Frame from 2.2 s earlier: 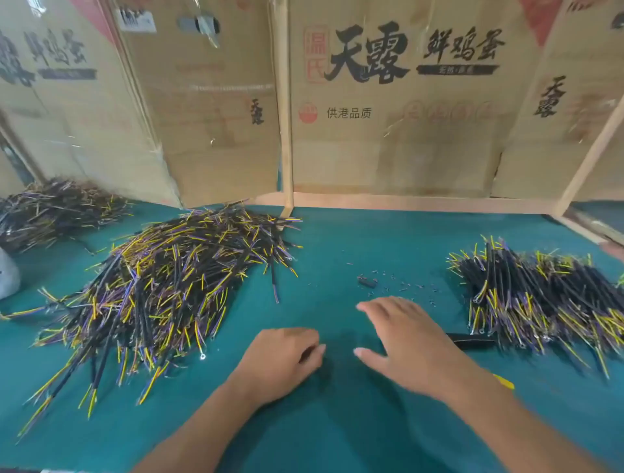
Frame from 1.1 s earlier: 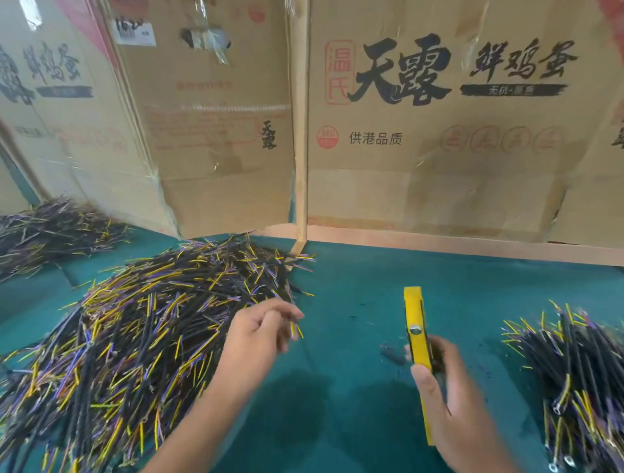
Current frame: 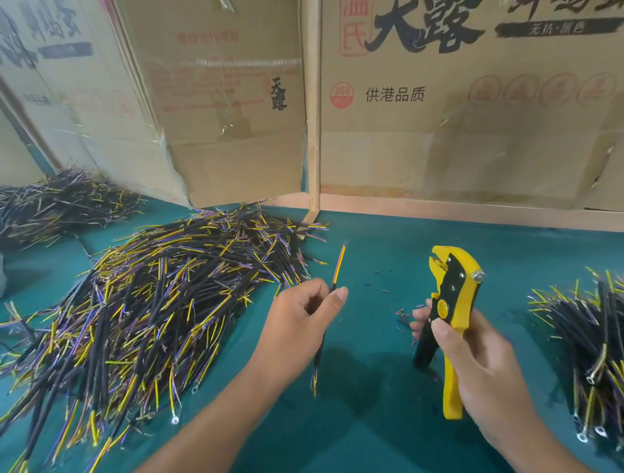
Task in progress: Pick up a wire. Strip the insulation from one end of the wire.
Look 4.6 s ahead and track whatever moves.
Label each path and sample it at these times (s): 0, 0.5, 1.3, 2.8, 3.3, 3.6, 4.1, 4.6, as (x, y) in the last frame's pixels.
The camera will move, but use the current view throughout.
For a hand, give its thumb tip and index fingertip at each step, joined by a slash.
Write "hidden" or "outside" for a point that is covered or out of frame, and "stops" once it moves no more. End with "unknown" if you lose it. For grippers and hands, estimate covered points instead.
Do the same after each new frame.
yellow and black wire stripper: (449, 318) (445, 323) (450, 321) (451, 328) (451, 328) (468, 337) (462, 351) (458, 355)
short black cable with yellow and purple leads: (325, 320) (319, 320) (343, 345) (341, 305) (343, 307) (364, 330) (376, 350) (382, 346)
left hand: (343, 288)/(315, 318) (322, 279)/(320, 305) (354, 348)/(354, 337) (349, 299)/(363, 295) (355, 303)/(365, 302) (379, 327)/(386, 329) (393, 352)/(391, 349) (383, 344)/(392, 350)
right hand: (437, 327)/(423, 309) (437, 324)/(424, 307) (439, 317)/(427, 306) (432, 331)/(413, 319) (428, 330)/(411, 322) (420, 335)/(421, 333) (422, 337)/(416, 345) (418, 337)/(411, 344)

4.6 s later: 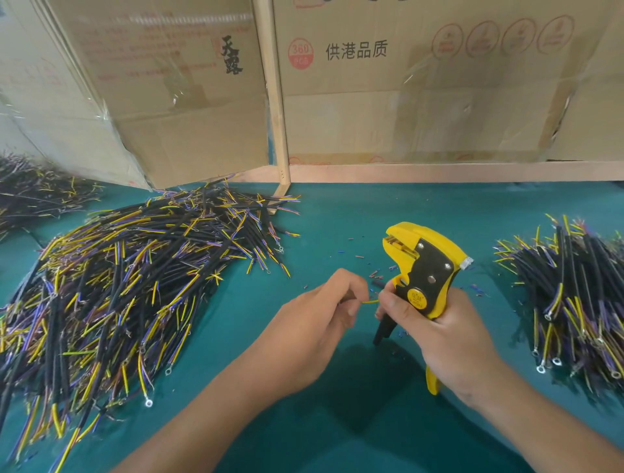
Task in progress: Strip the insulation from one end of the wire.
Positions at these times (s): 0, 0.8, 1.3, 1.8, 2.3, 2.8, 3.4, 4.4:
yellow and black wire stripper: (419, 302) (420, 300) (419, 304) (408, 301) (405, 317) (407, 329) (409, 333) (407, 321)
short black cable with yellow and purple leads: (348, 304) (333, 305) (329, 297) (328, 298) (322, 296) (326, 307) stops
left hand: (353, 305)/(361, 309) (360, 304)/(349, 309) (346, 303)/(343, 295) (343, 297)/(338, 299) (335, 296)/(327, 296) (338, 310)/(334, 303) (343, 310)/(332, 303) (342, 309)/(338, 318)
right hand: (385, 294)/(379, 302) (391, 284)/(380, 299) (386, 303)/(378, 311) (390, 324)/(367, 303) (386, 343)/(370, 342) (389, 356)/(379, 355) (391, 361)/(392, 367) (367, 328)/(403, 355)

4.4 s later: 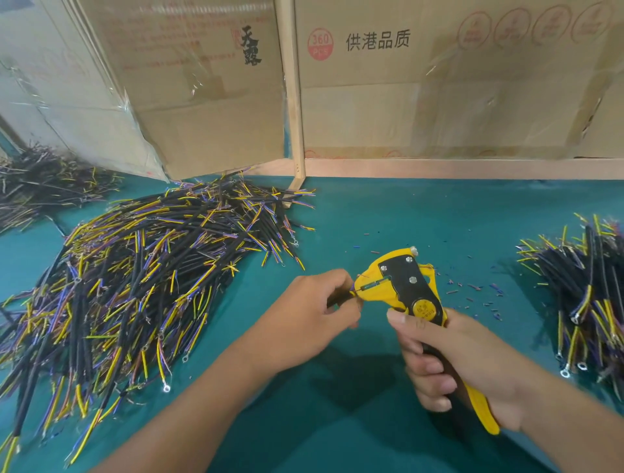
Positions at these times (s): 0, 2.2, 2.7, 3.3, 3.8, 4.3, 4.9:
short black cable with yellow and purple leads: (340, 296) (337, 284) (341, 282) (337, 277) (336, 275) (342, 278) (345, 280)
left hand: (359, 304)/(354, 313) (355, 284)/(351, 281) (354, 282)/(350, 279) (348, 276)/(341, 273) (350, 279)/(345, 274) (354, 280)/(350, 276) (355, 282)/(349, 275)
right hand: (386, 323)/(422, 353) (366, 314)/(371, 340) (385, 317)/(402, 354) (396, 306)/(423, 343) (396, 333)/(387, 347) (397, 337)/(389, 345) (384, 320)/(394, 354)

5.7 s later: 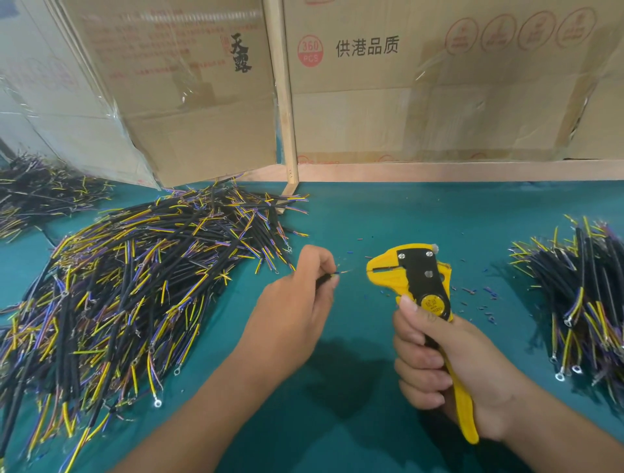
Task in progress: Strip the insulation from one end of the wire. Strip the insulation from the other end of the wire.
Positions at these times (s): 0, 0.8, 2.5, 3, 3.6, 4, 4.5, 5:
yellow and black wire stripper: (434, 313) (418, 316) (411, 314) stops
short black cable with yellow and purple leads: (323, 280) (342, 278) hidden hidden hidden hidden hidden hidden
short black cable with yellow and purple leads: hidden hidden hidden hidden hidden hidden (276, 175) (366, 298)
left hand: (337, 278)/(329, 278) (352, 279)/(359, 284) (397, 218)/(399, 228) (257, 224)/(251, 217) (260, 224)/(275, 216) (275, 215)/(276, 211) (266, 183)/(278, 182) (368, 288)/(349, 263)
right hand: (396, 303)/(418, 343) (384, 320)/(365, 319) (383, 308)/(374, 325) (380, 307)/(372, 326) stops

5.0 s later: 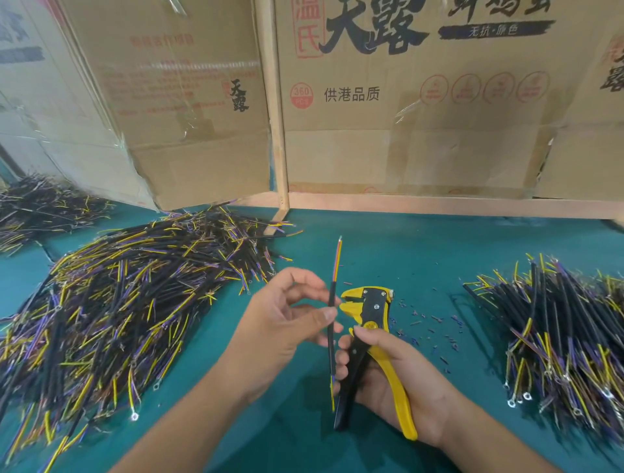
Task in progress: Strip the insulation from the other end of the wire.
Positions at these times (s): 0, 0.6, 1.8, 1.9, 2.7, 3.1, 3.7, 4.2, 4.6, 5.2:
short black cable with yellow and purple leads: (331, 322) (328, 326) (322, 316) (322, 312) (306, 315) (307, 310) (299, 300) (293, 297) (290, 300) (288, 306)
left hand: (332, 313)/(319, 289) (328, 306)/(324, 283) (316, 317)/(312, 290) (308, 313)/(315, 286) (314, 295)/(323, 284) (316, 294)/(321, 277) (308, 294)/(323, 285) (306, 291)/(318, 292) (315, 304)/(305, 304) (302, 314)/(304, 297)
right hand: (344, 332)/(335, 350) (344, 331)/(335, 350) (344, 332)/(335, 349) (344, 332)/(335, 348) (351, 321)/(339, 345) (349, 325)/(335, 347) (347, 326)/(336, 347) (351, 327)/(338, 341) (346, 350)/(329, 345) (343, 367)/(330, 361)

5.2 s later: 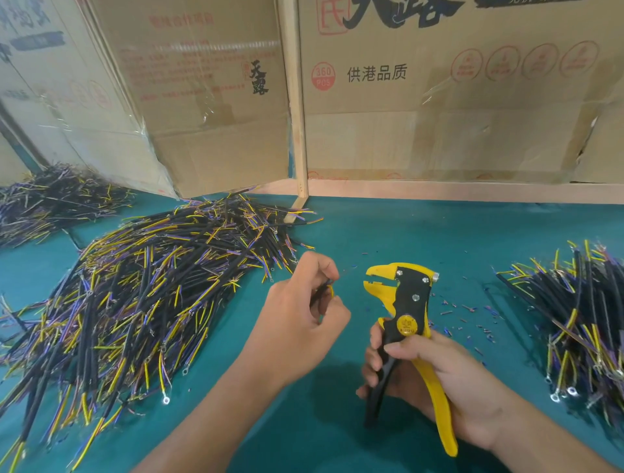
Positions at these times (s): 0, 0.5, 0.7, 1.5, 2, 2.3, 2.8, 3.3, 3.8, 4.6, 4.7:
yellow and black wire stripper: (407, 335) (413, 343) (415, 346) (415, 347) (435, 326) (419, 336) (413, 347) (416, 351) (420, 344) (446, 321) (435, 328)
short black cable with yellow and purple leads: (319, 293) (327, 305) (329, 306) (328, 307) (319, 297) (327, 305) (328, 310) (332, 314) (332, 315) (324, 302) (326, 300)
left hand: (334, 301)/(336, 283) (343, 316)/(345, 297) (344, 319)/(346, 297) (346, 320)/(345, 301) (334, 306)/(329, 306) (339, 315)/(336, 314) (340, 318)/(341, 318) (341, 322)/(343, 322) (342, 321)/(340, 325) (334, 309)/(331, 314) (328, 311)/(339, 310)
right hand: (379, 356)/(364, 349) (387, 366)/(375, 365) (389, 368)/(379, 370) (372, 348)/(402, 378) (394, 319)/(421, 355) (386, 338)/(387, 360) (387, 360)/(382, 372) (379, 360)/(389, 383) (381, 344)/(403, 381) (408, 314)/(418, 352) (401, 320)/(394, 350)

